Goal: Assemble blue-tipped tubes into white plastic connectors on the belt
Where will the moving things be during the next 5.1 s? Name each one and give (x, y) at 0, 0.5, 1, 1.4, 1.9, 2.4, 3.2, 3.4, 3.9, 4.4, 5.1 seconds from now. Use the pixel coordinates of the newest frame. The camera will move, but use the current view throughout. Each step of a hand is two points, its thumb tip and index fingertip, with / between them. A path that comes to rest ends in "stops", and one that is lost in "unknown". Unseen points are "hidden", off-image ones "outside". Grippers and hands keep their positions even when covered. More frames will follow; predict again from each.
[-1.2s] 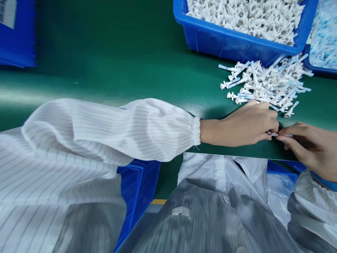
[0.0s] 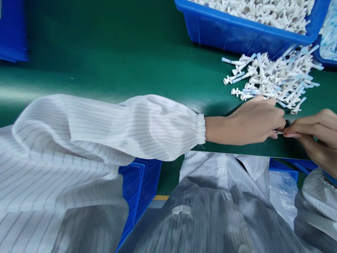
left hand: (275, 132)/(268, 135) (270, 128)/(264, 136) (271, 127)/(266, 133) (272, 128)/(271, 125) (287, 7)/outside (239, 30)/(243, 27) outside outside outside (306, 84)/(303, 101) (270, 136)/(271, 139)
right hand: (291, 133)/(282, 137) (286, 135)/(277, 139) (297, 133)/(275, 137) (298, 130)/(279, 134) (315, 75)/(308, 61) (317, 49)/(324, 35) outside outside outside unknown

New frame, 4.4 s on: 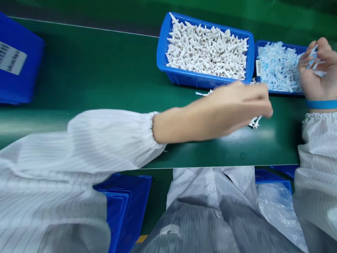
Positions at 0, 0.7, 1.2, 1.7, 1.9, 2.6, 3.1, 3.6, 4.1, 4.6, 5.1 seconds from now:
white plastic connector: hidden hidden hidden hidden hidden (241, 133) (244, 132) (246, 136) (246, 139) stops
handful of blue-tipped tubes: (303, 63) (304, 65) (300, 63) (317, 69) (321, 75) (294, 109) (274, 135) (270, 138) (268, 141) (269, 143) hidden
left hand: (249, 108)/(257, 118) (244, 147)/(247, 150) (244, 148)/(246, 151) (244, 147)/(245, 151) (244, 147)/(246, 151) (246, 138)/(247, 134) (243, 136)/(242, 133) (245, 139)/(242, 137) (244, 140)/(239, 141) (247, 143)/(243, 141) (249, 141)/(243, 143)

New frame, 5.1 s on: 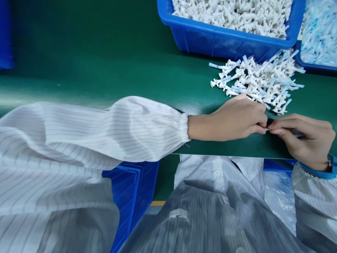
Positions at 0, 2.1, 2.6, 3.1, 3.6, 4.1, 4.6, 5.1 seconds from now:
handful of blue-tipped tubes: hidden hidden hidden (332, 124) (324, 131) (315, 135) (305, 131) (295, 135)
blue-tipped tube: hidden hidden hidden hidden hidden hidden (300, 127) (284, 129)
left hand: (267, 131)/(258, 132) (254, 22)/(243, 23) (261, 14)/(250, 4) unknown

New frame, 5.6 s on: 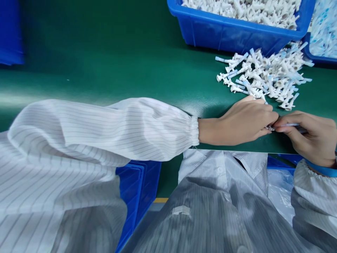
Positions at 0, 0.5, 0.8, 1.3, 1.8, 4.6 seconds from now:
handful of blue-tipped tubes: (301, 129) hidden hidden hidden hidden (310, 120)
left hand: (269, 128)/(263, 128) (272, 127)/(263, 129) (271, 127)/(262, 129) (271, 125)/(260, 131) (266, 121)/(261, 127) unknown
right hand: (275, 126)/(275, 129) (276, 126)/(275, 131) (277, 126)/(275, 132) (279, 128)/(274, 136) (292, 138)/(269, 131) (313, 111)/(298, 112)

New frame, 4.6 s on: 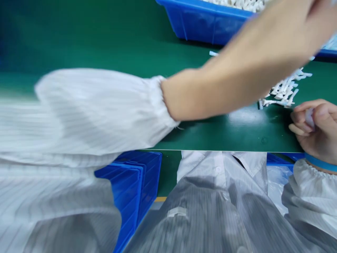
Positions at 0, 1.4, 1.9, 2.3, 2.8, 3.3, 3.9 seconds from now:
handful of blue-tipped tubes: (310, 118) (312, 129) (302, 137) (298, 134) (299, 138) (300, 138) (297, 140)
blue-tipped tube: hidden hidden (281, 128) (272, 127) hidden hidden hidden
right hand: (314, 109)/(297, 109) (282, 125)/(284, 121) (275, 128)/(270, 123) (271, 127)/(271, 130) (272, 130)/(272, 132) (273, 130)/(273, 132) (276, 130)/(270, 135)

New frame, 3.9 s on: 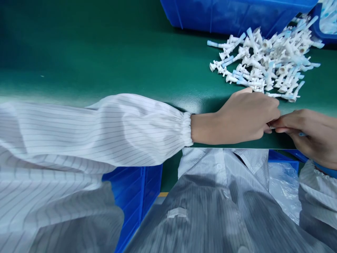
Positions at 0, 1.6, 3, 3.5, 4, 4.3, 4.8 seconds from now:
handful of blue-tipped tubes: (302, 134) hidden hidden (325, 125) hidden hidden hidden
white connector with blue-tipped tube: hidden hidden hidden hidden (295, 121) (293, 127) (301, 124)
left hand: (265, 120)/(258, 128) (270, 118)/(266, 124) (280, 48)/(278, 47) (277, 82)/(270, 97) (295, 115)/(287, 121) (295, 120)/(281, 133) (299, 128)/(292, 127)
right hand: (280, 125)/(273, 131) (299, 132)/(292, 142) (336, 104)/(317, 107) outside/(308, 119) (300, 124)/(292, 114) (286, 131)/(289, 128) unknown

